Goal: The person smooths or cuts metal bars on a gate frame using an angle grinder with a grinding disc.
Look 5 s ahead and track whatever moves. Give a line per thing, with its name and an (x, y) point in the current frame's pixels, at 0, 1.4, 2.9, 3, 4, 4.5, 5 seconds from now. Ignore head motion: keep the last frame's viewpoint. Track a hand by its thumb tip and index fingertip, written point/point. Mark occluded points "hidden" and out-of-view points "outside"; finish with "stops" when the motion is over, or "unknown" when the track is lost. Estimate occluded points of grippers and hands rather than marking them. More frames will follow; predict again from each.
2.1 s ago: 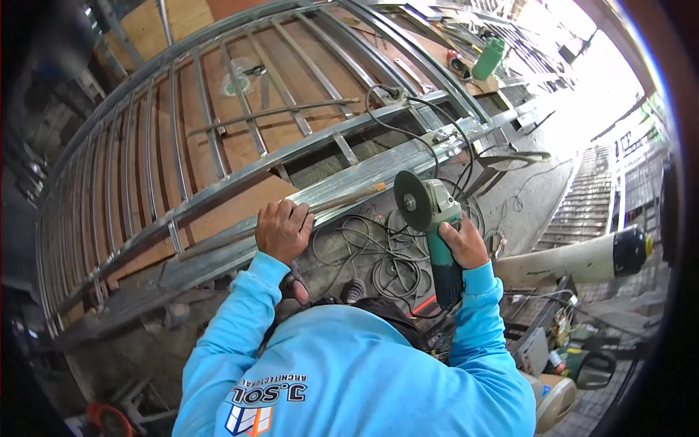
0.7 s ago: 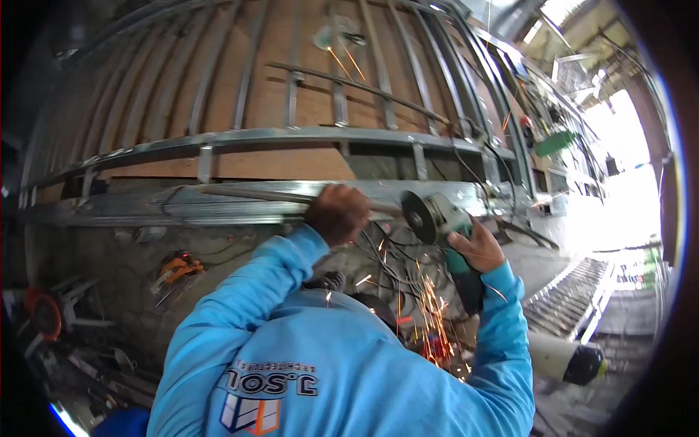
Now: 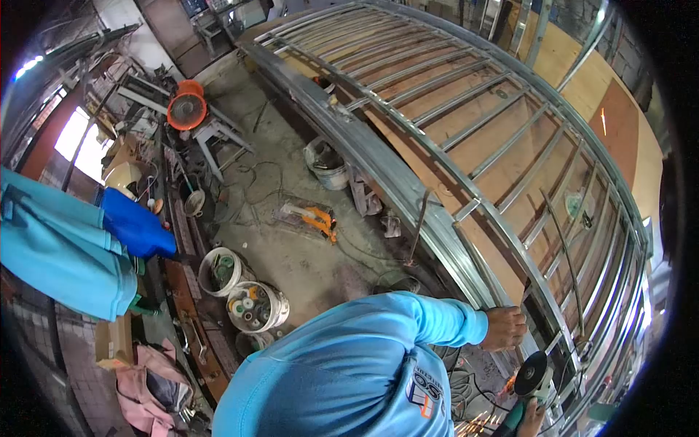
green angle grinder: (529, 398) (525, 422) (513, 425) stops
rusty round metal bar: hidden (516, 343) (500, 320) stops
right hand: (529, 403)/(539, 396) (535, 425)/(536, 413) outside/(523, 406) stops

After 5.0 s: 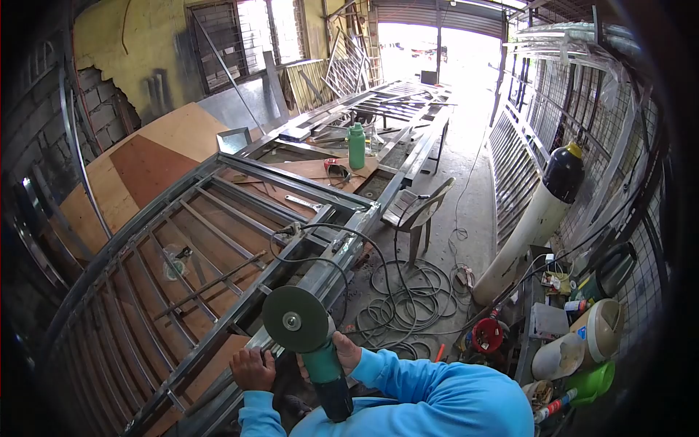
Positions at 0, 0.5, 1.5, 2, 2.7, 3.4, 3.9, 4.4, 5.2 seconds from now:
green angle grinder: (317, 350) (316, 350) (318, 349) (320, 350) (323, 315) (316, 320) (313, 319) (316, 318) (310, 314)
right hand: (340, 332)/(298, 349) (342, 331)/(297, 348) (343, 331)/(300, 349) (344, 332)/(301, 351) (327, 306)/(313, 300) (304, 316)/(307, 310) stops

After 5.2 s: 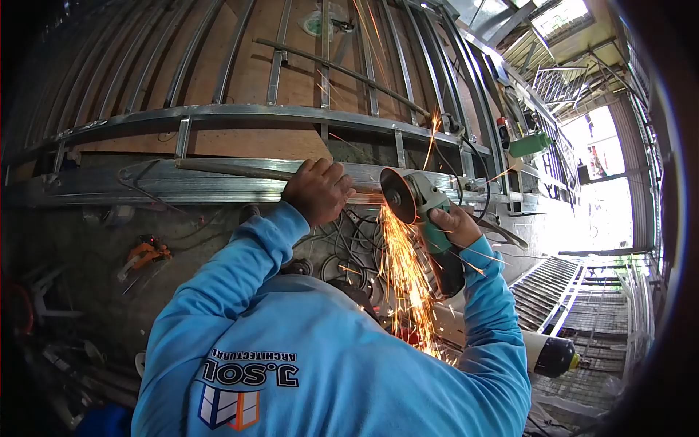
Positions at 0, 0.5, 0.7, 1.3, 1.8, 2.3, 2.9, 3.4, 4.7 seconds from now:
green angle grinder: (430, 219) (432, 219) (432, 219) (432, 217) (431, 216) (430, 213) (432, 214) (432, 215) (436, 232)
right hand: (432, 212)/(423, 202) (432, 214)/(425, 200) (433, 212)/(426, 199) (432, 211)/(423, 200) (432, 209)/(425, 197) (430, 209)/(424, 197) (431, 210)/(426, 198) (432, 207)/(425, 196) (442, 224)/(432, 211)

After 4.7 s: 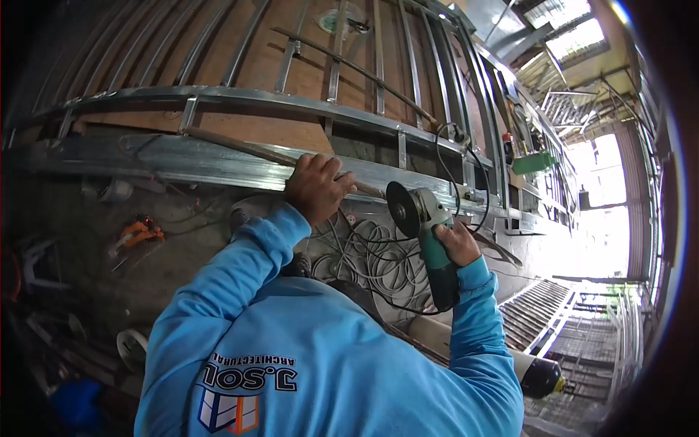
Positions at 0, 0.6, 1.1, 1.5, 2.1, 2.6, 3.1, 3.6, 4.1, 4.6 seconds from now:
green angle grinder: (431, 236) (430, 220) (427, 213) stops
right hand: (438, 227)/(428, 215) (433, 211)/(424, 202) (431, 208)/(425, 200) (432, 208)/(422, 199) (432, 208)/(424, 197) (432, 208)/(425, 200) (431, 210)/(428, 197) (433, 208)/(425, 199) (430, 210)/(426, 198) (437, 202)/(426, 199)

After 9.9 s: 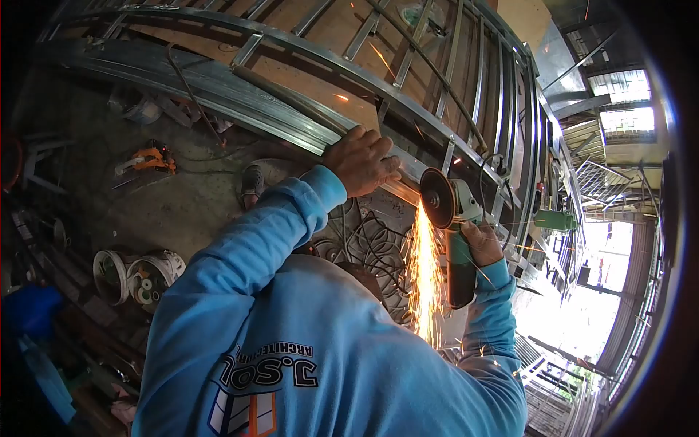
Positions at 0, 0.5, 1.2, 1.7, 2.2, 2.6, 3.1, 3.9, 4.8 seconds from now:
green angle grinder: (458, 227) (458, 230) (457, 227) (458, 230) (457, 230) (451, 265) (454, 260) (458, 231) (457, 230)
right hand: (463, 223)/(458, 211) (461, 226)/(458, 213) (462, 223)/(459, 210) (461, 227)/(458, 217) (461, 226)/(459, 215) (456, 258)/(456, 244) (458, 257)/(458, 237) (463, 223)/(459, 212) (459, 223)/(457, 213)

